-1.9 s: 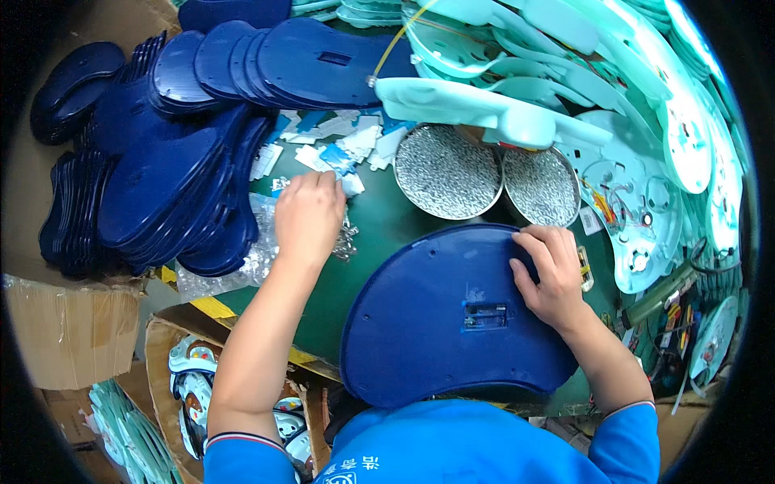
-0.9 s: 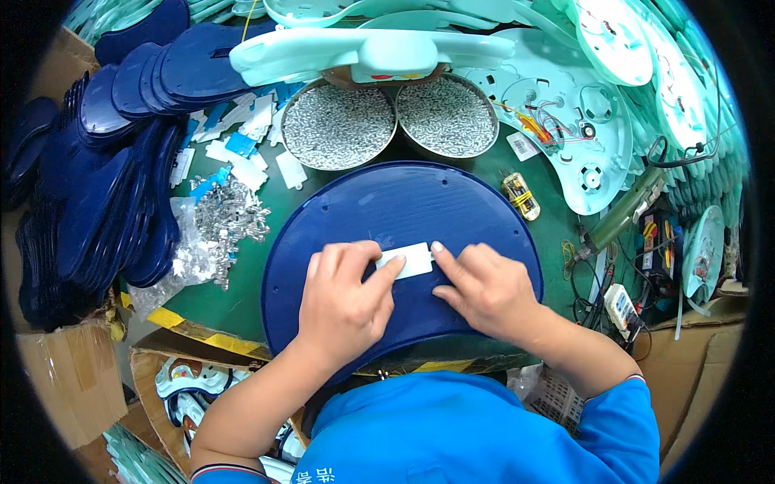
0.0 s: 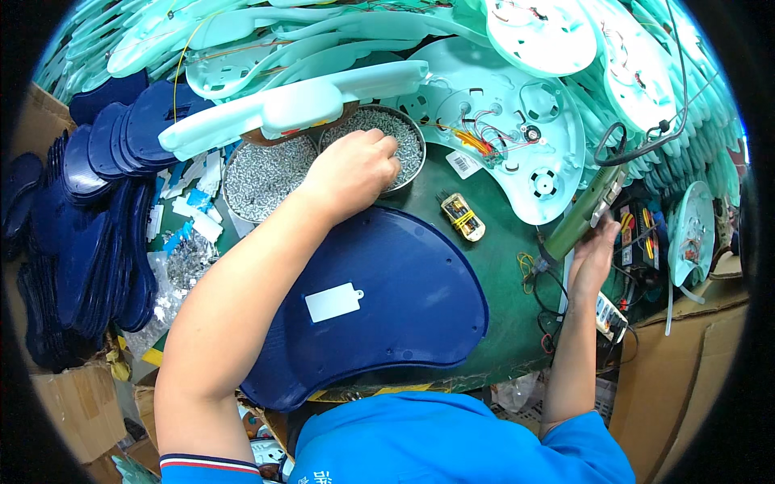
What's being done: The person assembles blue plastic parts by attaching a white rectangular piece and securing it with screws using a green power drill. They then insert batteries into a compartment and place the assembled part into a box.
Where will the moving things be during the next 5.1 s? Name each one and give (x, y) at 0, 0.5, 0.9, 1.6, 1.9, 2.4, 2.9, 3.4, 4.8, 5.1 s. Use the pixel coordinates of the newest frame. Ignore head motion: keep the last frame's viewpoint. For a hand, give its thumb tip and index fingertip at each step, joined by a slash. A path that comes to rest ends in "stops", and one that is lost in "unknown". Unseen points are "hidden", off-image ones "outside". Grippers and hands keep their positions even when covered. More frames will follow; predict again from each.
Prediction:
green power drill: (584, 214) (568, 231) (622, 238) (466, 377) (464, 383) (468, 414) (458, 399) (432, 416) (293, 434) (304, 402)
left hand: (378, 173)/(378, 171) (373, 203)/(375, 193) (352, 318)/(361, 305) (355, 339)/(364, 325) (356, 339)/(365, 325) (364, 350)/(372, 339) (367, 344)/(369, 335) (348, 355)/(345, 347) (313, 360)/(309, 352) (323, 358)/(319, 344)
right hand: (614, 225)/(596, 205) (549, 255)/(569, 221) (639, 264)/(606, 171) (570, 436)/(419, 258) (559, 450)/(416, 269) (511, 476)/(416, 300) (461, 446)/(375, 331) (543, 466)/(368, 303) (323, 476)/(272, 351) (353, 466)/(269, 293)

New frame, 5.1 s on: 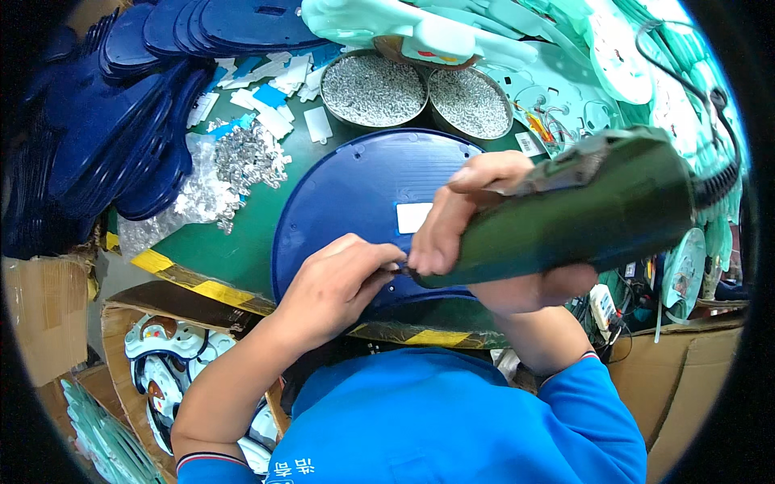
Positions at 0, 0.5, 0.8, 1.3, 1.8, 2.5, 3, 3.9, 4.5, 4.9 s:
green power drill: (569, 218) (613, 170) (625, 136) (596, 102) (620, 150) (611, 177) (640, 173) (660, 215) (666, 282) (663, 281)
left hand: (391, 280)/(399, 259) (430, 235)/(442, 208) (366, 118)/(364, 105) (379, 99)/(377, 90) (446, 201)/(447, 187) (428, 234)/(428, 220) (478, 225)/(474, 211) (510, 258)/(503, 243) (515, 305)/(509, 287) (507, 308)/(523, 233)
right hand: (600, 290)/(434, 161) (662, 245)/(540, 103) (653, 172)/(550, 85) (594, 119)/(513, 81) (670, 211)/(579, 87) (629, 220)/(519, 135) (674, 222)/(583, 118) (683, 266)/(621, 168) (667, 333)/(646, 249) (646, 323)/(619, 245)

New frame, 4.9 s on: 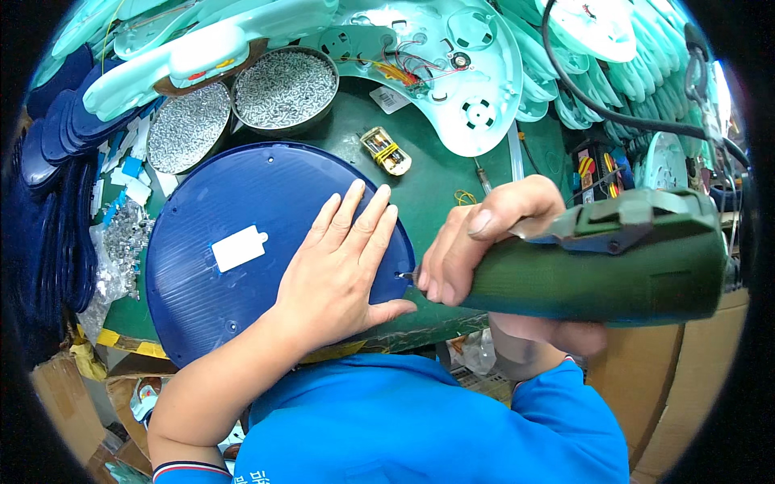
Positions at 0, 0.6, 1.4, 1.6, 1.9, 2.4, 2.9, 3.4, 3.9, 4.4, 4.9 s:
blue kidney-shaped plastic panel: (266, 242) (266, 242) (266, 242) (266, 242) (266, 242) (266, 242) (266, 242) (266, 242) (266, 242) (266, 242) (250, 250)
green power drill: (593, 266) (536, 216) (325, 35) (102, 75) (24, 158) (29, 170) (21, 240) (24, 282) (23, 274) hidden (56, 399)
left hand: (400, 303)/(389, 211) (387, 277)/(381, 213) (242, 145)/(239, 137) (205, 206)/(202, 198) (181, 223)/(175, 215) (189, 231)/(178, 222) (181, 258)/(169, 252) (144, 251)/(138, 247) (197, 130)/(197, 124) (179, 325)/(165, 325) (204, 357)/(169, 347)
right hand: (561, 350)/(469, 217) (579, 309)/(411, 192) (486, 79)/(282, 23) (173, 71)/(176, 58) (48, 170)/(116, 108) (67, 208)/(124, 144) (37, 267)/(95, 162) (53, 315)/(89, 236) (68, 276)/(95, 221) (55, 349)/(79, 251) (106, 440)/(94, 328)

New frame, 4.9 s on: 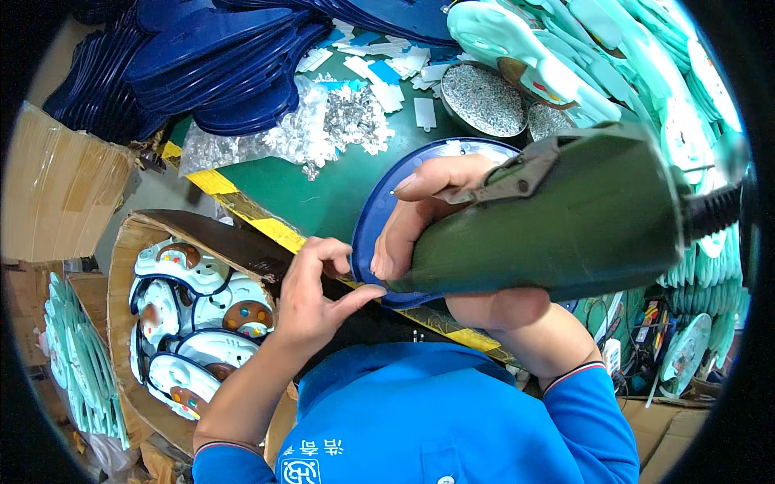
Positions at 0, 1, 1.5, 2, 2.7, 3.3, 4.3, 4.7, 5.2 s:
blue kidney-shaped plastic panel: (454, 224) (391, 182) (110, 346) hidden hidden hidden hidden hidden hidden
green power drill: (551, 220) (636, 298) hidden hidden hidden (646, 274) stops
blue kidney-shaped plastic panel: (208, 42) (208, 42) (208, 42) (208, 42) (196, 38) hidden (157, 136) (382, 250) (397, 203)
mint plastic shell with wiring: hidden hidden hidden hidden outside (472, 7) (485, 224) (505, 221) (505, 221)
left hand: (374, 284)/(349, 251) (209, 194)/(186, 159) (105, 356)/(86, 330) (118, 353)/(104, 352) (167, 131)/(187, 40) unknown
right hand: (556, 325)/(390, 173) (662, 286)/(657, 269) unknown

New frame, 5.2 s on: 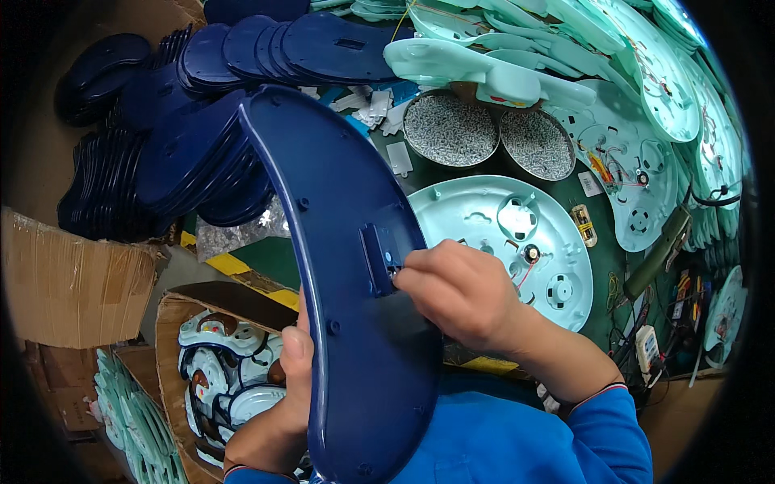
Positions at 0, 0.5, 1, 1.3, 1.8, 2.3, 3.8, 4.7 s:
blue kidney-shaped plastic panel: (357, 278) (355, 278) (355, 280) (357, 278) (379, 263) (381, 259) (462, 239) (467, 226)
left hand: (288, 315)/(379, 281) (295, 317)/(371, 290) (288, 318)/(365, 301) (276, 322)/(371, 288) (347, 318)/(380, 273) (355, 303)/(388, 258) (474, 368)/(445, 255) (323, 253)/(320, 247)
right hand: (418, 297)/(404, 276) (415, 308)/(417, 294) (431, 299)/(425, 283) (438, 318)/(414, 287) (453, 277)/(438, 219) (455, 284)/(439, 238) (569, 275)/(483, 230) (564, 189)/(475, 199)

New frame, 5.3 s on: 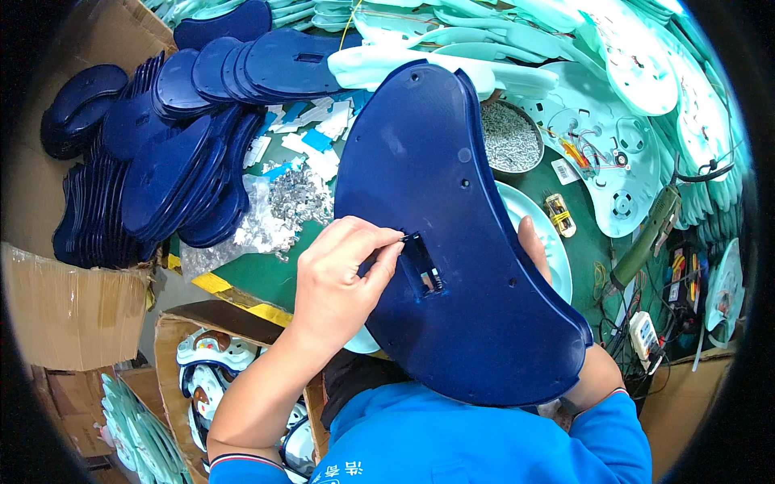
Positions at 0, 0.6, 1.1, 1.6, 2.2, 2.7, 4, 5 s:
blue kidney-shaped plastic panel: (446, 248) (437, 259) (480, 218) (478, 189) (436, 204) (436, 204) (436, 204) (450, 261)
yellow-banded battery pack: (559, 215) (559, 215) (559, 215) (520, 201) (457, 183) (447, 183) (444, 182) (562, 215)
left hand: (391, 246)/(395, 238) (395, 269)/(337, 141) (417, 235)/(381, 121) (451, 289)/(498, 218) (450, 318)/(471, 302) (482, 368)/(483, 353) (484, 378)/(489, 346) (343, 262)/(322, 254)
right hand: (522, 212)/(438, 225) (517, 223)/(425, 240) (612, 267)/(454, 233) (565, 212)/(560, 189) (456, 199)/(446, 167) (448, 193)/(440, 166) (444, 194)/(437, 166) (542, 261)/(571, 239)

